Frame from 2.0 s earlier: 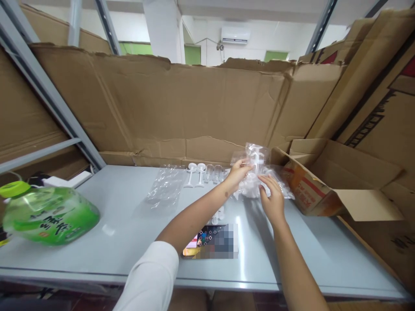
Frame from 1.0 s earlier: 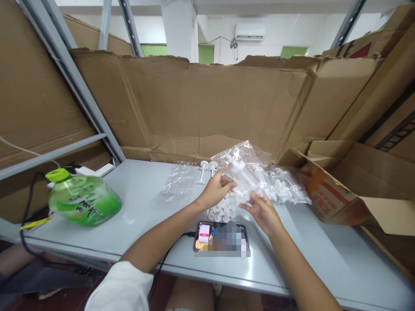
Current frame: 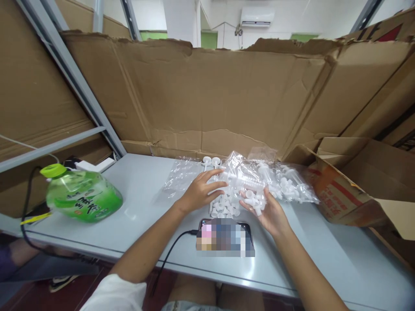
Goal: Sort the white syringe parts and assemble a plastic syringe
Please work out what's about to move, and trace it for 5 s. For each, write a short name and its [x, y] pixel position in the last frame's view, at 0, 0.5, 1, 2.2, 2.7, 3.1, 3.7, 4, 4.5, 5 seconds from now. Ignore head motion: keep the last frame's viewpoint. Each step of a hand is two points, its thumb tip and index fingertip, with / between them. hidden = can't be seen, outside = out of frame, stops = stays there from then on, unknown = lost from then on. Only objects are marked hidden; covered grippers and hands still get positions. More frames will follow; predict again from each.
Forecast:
clear plastic bag: [245, 180] [240, 182] [228, 175] [229, 187] [231, 189] [235, 192] [238, 198] stops
clear syringe barrel: [248, 181] [247, 182] [247, 179] [242, 186] [243, 188] [246, 188] [242, 195] [240, 198] [240, 196] [236, 193]
white syringe plunger with cap: [231, 176] [229, 177] [229, 173] [223, 186] [225, 188] [227, 190] [222, 200] [221, 201] [219, 198] [216, 194]
left hand: [222, 193]/[227, 185] [216, 181]/[218, 183] [182, 165]/[183, 162] [199, 173]/[200, 171] [199, 173]/[204, 176] [199, 183]/[205, 184] [209, 200]/[220, 194] [210, 199]/[220, 190] [213, 204]/[224, 191] [216, 200]/[225, 188]
right hand: [264, 186]/[255, 184] [260, 190]/[256, 179] [263, 188]/[258, 177] [260, 190]/[256, 178] [260, 191]/[256, 178] [261, 191]/[258, 178] [262, 194]/[254, 183] stops

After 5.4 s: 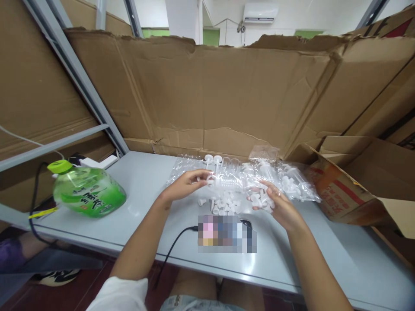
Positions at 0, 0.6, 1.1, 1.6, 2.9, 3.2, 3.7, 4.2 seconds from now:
clear plastic bag: [240, 185] [257, 169] [257, 171] [255, 172] [257, 183] [260, 180] stops
clear syringe barrel: [228, 182] [197, 163] [202, 186] [205, 194] hidden hidden hidden hidden
white syringe plunger with cap: [211, 181] [184, 171] [191, 190] [195, 200] [194, 210] hidden hidden hidden
white syringe nozzle: [248, 184] [213, 153] [214, 179] [215, 184] hidden hidden hidden hidden
bunch of small white plastic tips: [261, 199] [274, 189] [274, 192] [273, 193] [270, 191] [276, 183] [274, 181] [256, 185]
left hand: [208, 182]/[214, 176] [184, 174]/[185, 165] [187, 197]/[194, 190] [191, 199]/[197, 191] [218, 178]/[232, 174] [220, 181]/[233, 170] [222, 181]/[237, 173] [223, 182]/[236, 174]
right hand: [267, 189]/[259, 181] [287, 180]/[279, 173] [282, 181]/[276, 175] [281, 181]/[275, 175] [280, 192]/[272, 175] [291, 188]/[274, 175] [281, 188]/[280, 175] [274, 188]/[279, 169]

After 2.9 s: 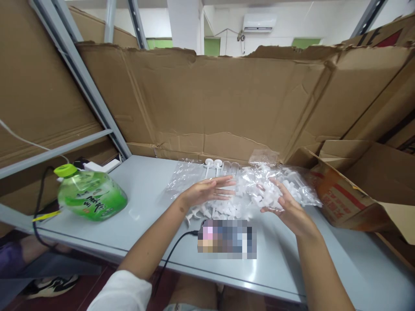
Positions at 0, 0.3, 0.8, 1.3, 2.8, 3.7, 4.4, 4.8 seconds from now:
clear plastic bag: [256, 187] [259, 184] [257, 182] [260, 181] [260, 182] [283, 181] [294, 182] [292, 179]
bunch of small white plastic tips: [269, 195] [276, 187] [275, 185] [258, 188] [235, 199] [223, 196] [225, 211] [225, 211]
left hand: [217, 182]/[232, 178] [219, 184]/[232, 174] [222, 185]/[236, 177] [223, 185]/[236, 178] [225, 183]/[236, 187] [224, 185]/[226, 187] [225, 188]/[231, 189] [221, 180]/[228, 179]
right hand: [279, 196]/[271, 179] [290, 192]/[273, 179] [279, 192]/[278, 179] [273, 192]/[278, 173] [255, 196]/[257, 180] [274, 189]/[277, 180] [282, 187]/[288, 178] [277, 190]/[284, 175]

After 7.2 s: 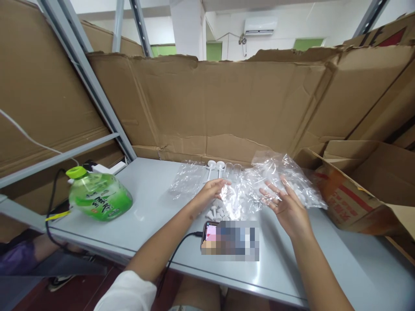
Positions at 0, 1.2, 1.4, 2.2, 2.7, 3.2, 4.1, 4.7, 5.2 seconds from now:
clear plastic bag: [265, 181] [242, 212] [241, 227] [229, 244] [230, 226] [239, 212] [234, 184] [190, 178] [186, 180]
left hand: [226, 182]/[230, 185] [234, 196]/[231, 198] [232, 191]/[230, 191] [229, 186]/[227, 192] [220, 176]/[219, 181] [228, 185]/[226, 189] [220, 179]/[221, 181] [177, 180]/[177, 178] [175, 179]/[172, 176]
right hand: [279, 191]/[282, 176] [262, 194]/[262, 189] [262, 194]/[262, 197] [256, 197]/[257, 201] [249, 204]/[249, 206] [258, 195]/[256, 193] [262, 194]/[261, 183] [257, 197]/[253, 194] [256, 198]/[252, 196]

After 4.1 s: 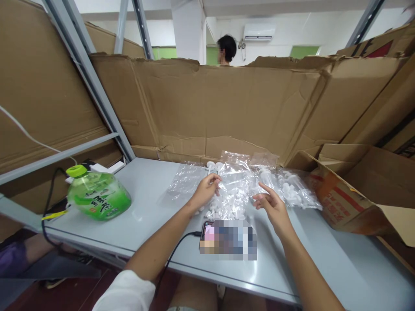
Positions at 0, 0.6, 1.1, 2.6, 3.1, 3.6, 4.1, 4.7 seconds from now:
clear plastic bag: [233, 183] [190, 178] [186, 179] stops
clear syringe barrel: hidden [203, 203] [203, 203] [269, 190] [260, 196] [255, 199] stops
white syringe plunger with cap: hidden [190, 213] [190, 213] [298, 180] [277, 195] [272, 198] [273, 194] [275, 197]
white syringe nozzle: hidden [214, 193] [214, 193] [247, 194] [244, 198] [236, 201] [240, 200] [234, 199]
left hand: [220, 179]/[220, 181] [177, 180]/[176, 179] [174, 179]/[172, 176] [250, 196]/[252, 190] [247, 205]/[243, 196] [237, 192]/[238, 206] [241, 199]/[238, 208] [240, 205]/[237, 197]
right hand: [260, 194]/[260, 184] [256, 197]/[252, 195] [255, 198]/[251, 197] [268, 196]/[271, 182] [257, 198]/[253, 193] [253, 203]/[252, 197] [255, 201]/[251, 196] [254, 201]/[253, 189]

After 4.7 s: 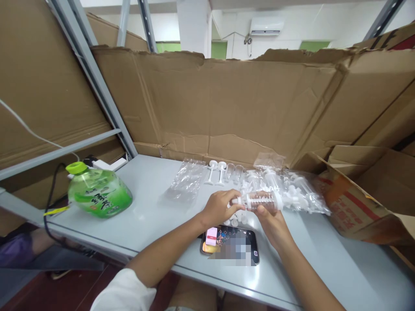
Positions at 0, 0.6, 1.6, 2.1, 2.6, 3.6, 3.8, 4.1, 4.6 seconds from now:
clear syringe barrel: [261, 200] [262, 200] [276, 198] [273, 197] [271, 198] [245, 212] [246, 211] [243, 213] [251, 208]
white syringe plunger with cap: [279, 200] [281, 200] [307, 208] [298, 198] [290, 196] [239, 193] [239, 191] [233, 193] [216, 172]
white syringe nozzle: [237, 201] [237, 201] [232, 191] hidden hidden hidden hidden hidden hidden
left hand: [244, 208]/[241, 200] [244, 208]/[241, 200] [231, 186]/[230, 202] [217, 195]/[222, 192] [215, 197]/[224, 197] [241, 199]/[244, 186] [240, 198]/[242, 181] [227, 180]/[231, 174] [208, 160]/[208, 159]
right hand: [260, 205]/[258, 192] [260, 205]/[257, 194] [271, 205]/[275, 190] [271, 199]/[269, 198] [267, 200]/[264, 194] [248, 210]/[242, 212] [249, 209]/[243, 212] [246, 212]/[239, 207] [250, 206]/[248, 204]

